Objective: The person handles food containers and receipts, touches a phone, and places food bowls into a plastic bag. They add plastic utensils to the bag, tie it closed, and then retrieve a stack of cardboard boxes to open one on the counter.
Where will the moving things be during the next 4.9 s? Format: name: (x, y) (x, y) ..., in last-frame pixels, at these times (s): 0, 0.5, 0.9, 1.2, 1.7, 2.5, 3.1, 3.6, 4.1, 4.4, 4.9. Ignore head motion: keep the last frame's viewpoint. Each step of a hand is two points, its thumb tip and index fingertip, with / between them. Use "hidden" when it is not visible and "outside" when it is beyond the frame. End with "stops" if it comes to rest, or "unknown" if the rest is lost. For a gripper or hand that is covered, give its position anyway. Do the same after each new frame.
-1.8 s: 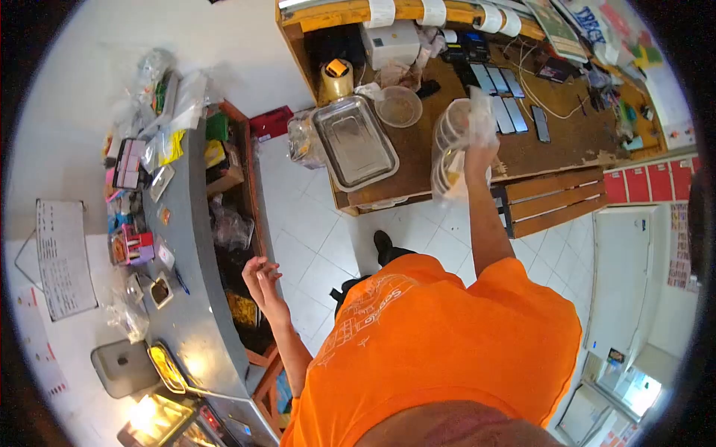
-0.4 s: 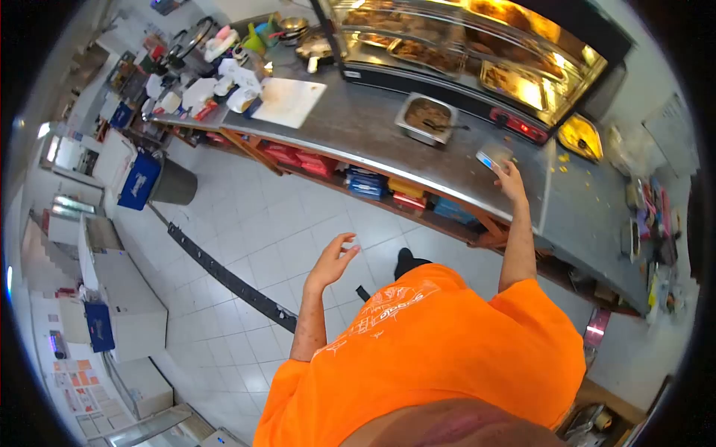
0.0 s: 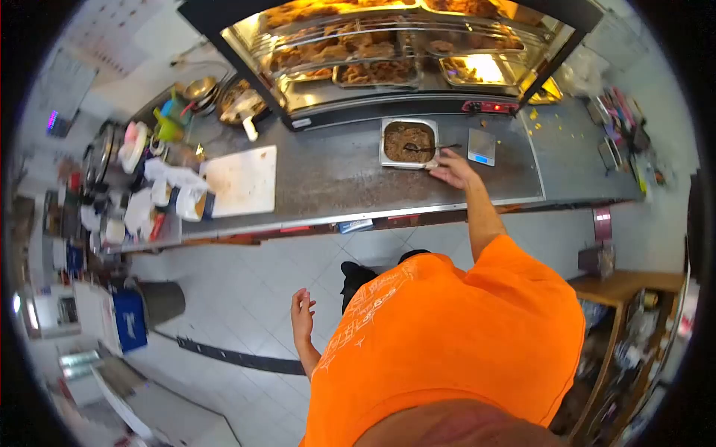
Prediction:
sliding glass door of food warmer: (475, 56) (475, 56) (489, 48) (435, 49) (435, 49) (435, 49) (435, 49) (435, 49) (435, 49) hidden hidden
left hand: (307, 294)/(306, 290) (376, 127)/(372, 120) (378, 146)/(375, 146) (362, 158)/(359, 160) (353, 180)/(351, 182) (391, 232)/(387, 233) (383, 197)/(379, 196) (291, 288)/(291, 284) (198, 281)/(201, 279) (169, 281)/(173, 281) (132, 297)/(137, 298)
right hand: (438, 160)/(438, 149) (539, 80)/(545, 76) (529, 70)/(530, 64) (510, 83)/(507, 85) (494, 75)/(497, 78) (498, 88)/(501, 87) (477, 142)/(472, 156) (315, 214)/(321, 220) (258, 89)/(267, 87) (254, 88)/(263, 81) (88, 162)/(90, 158)

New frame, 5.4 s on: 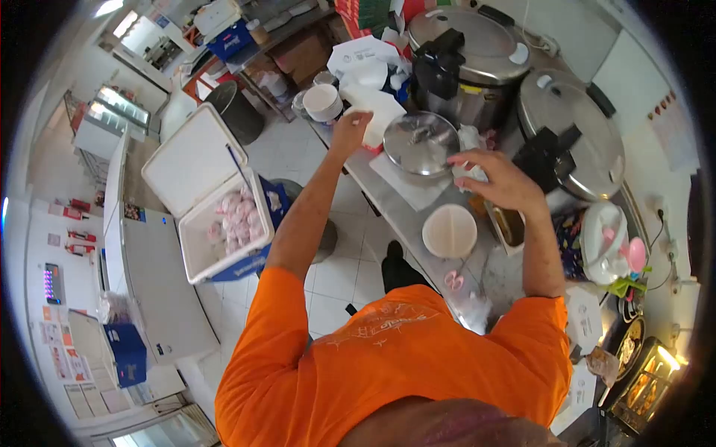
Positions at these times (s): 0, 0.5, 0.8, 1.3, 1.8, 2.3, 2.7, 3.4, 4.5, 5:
clear plastic glove: hidden (382, 39) (349, 32) (322, 82) (366, 142) (487, 304) (508, 383) (541, 386) (569, 405) (524, 377)
left hand: (370, 114)/(368, 117) (364, 18)/(371, 19) outside (311, 100)/(317, 98) (337, 166)/(346, 161) (457, 299)/(459, 298) (495, 374)/(498, 369) (535, 365)/(534, 364) (575, 402)/(572, 403) (530, 386)/(530, 380)
right hand: (464, 186)/(455, 164) (411, 114)/(409, 103) (366, 37)/(373, 31) (342, 74)/(328, 96) (371, 152)/(376, 147) (497, 322)/(509, 311) (508, 402)/(521, 395) (567, 380)/(566, 375) (571, 402)/(582, 395) (530, 364)/(531, 360)

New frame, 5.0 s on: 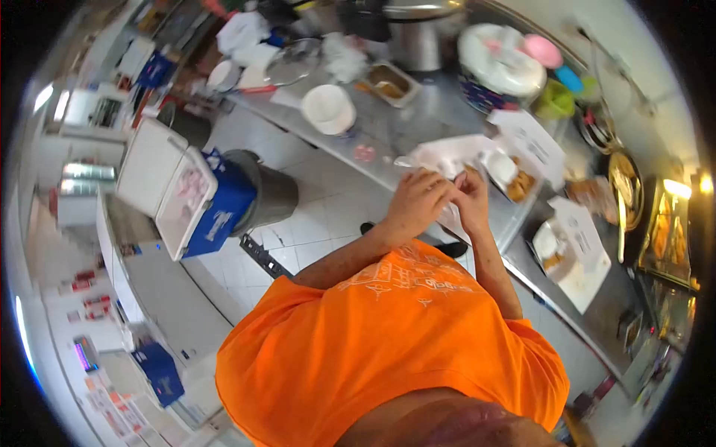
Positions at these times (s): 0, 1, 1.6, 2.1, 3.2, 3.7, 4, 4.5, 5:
clear plastic glove: (445, 196) (240, 89) (293, 142) (379, 432) hidden hidden hidden hidden hidden
left hand: (450, 198)/(446, 192) (247, 110)/(245, 106) (281, 182)/(282, 177) (354, 420)/(355, 417) outside outside outside outside outside
right hand: (451, 183)/(452, 180) (256, 85)/(251, 85) (323, 152)/(314, 128) (395, 443)/(419, 426) outside outside outside outside outside

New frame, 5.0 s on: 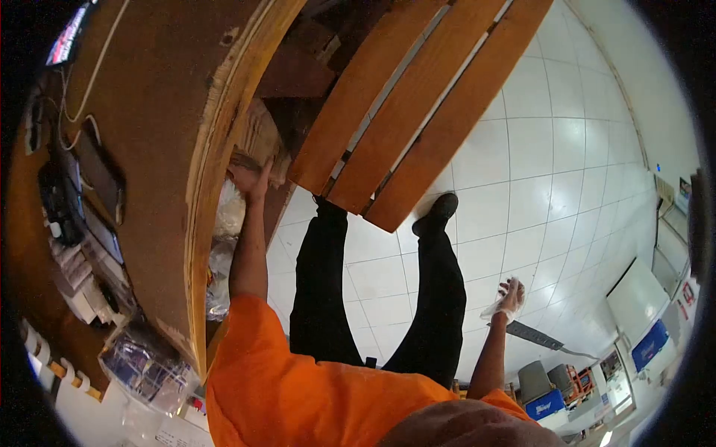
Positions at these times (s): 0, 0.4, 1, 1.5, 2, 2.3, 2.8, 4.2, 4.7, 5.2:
stack of brown cardboard boxes: (257, 140) (260, 274) (613, 230) (678, 206) (685, 228) (685, 246) (641, 352) outside (514, 442) (515, 432)
left hand: (269, 159)/(227, 151) (342, 259)/(299, 238) (612, 230)/(623, 200) (667, 224)/(679, 203) (679, 243)/(686, 222) (679, 258)/(687, 236) (646, 354)/(641, 351) (524, 443)/(518, 442) (513, 442)/(513, 440) (508, 437)/(508, 434)
right hand: (515, 279)/(512, 280) (548, 313)/(545, 311) (640, 314)/(637, 309) unknown

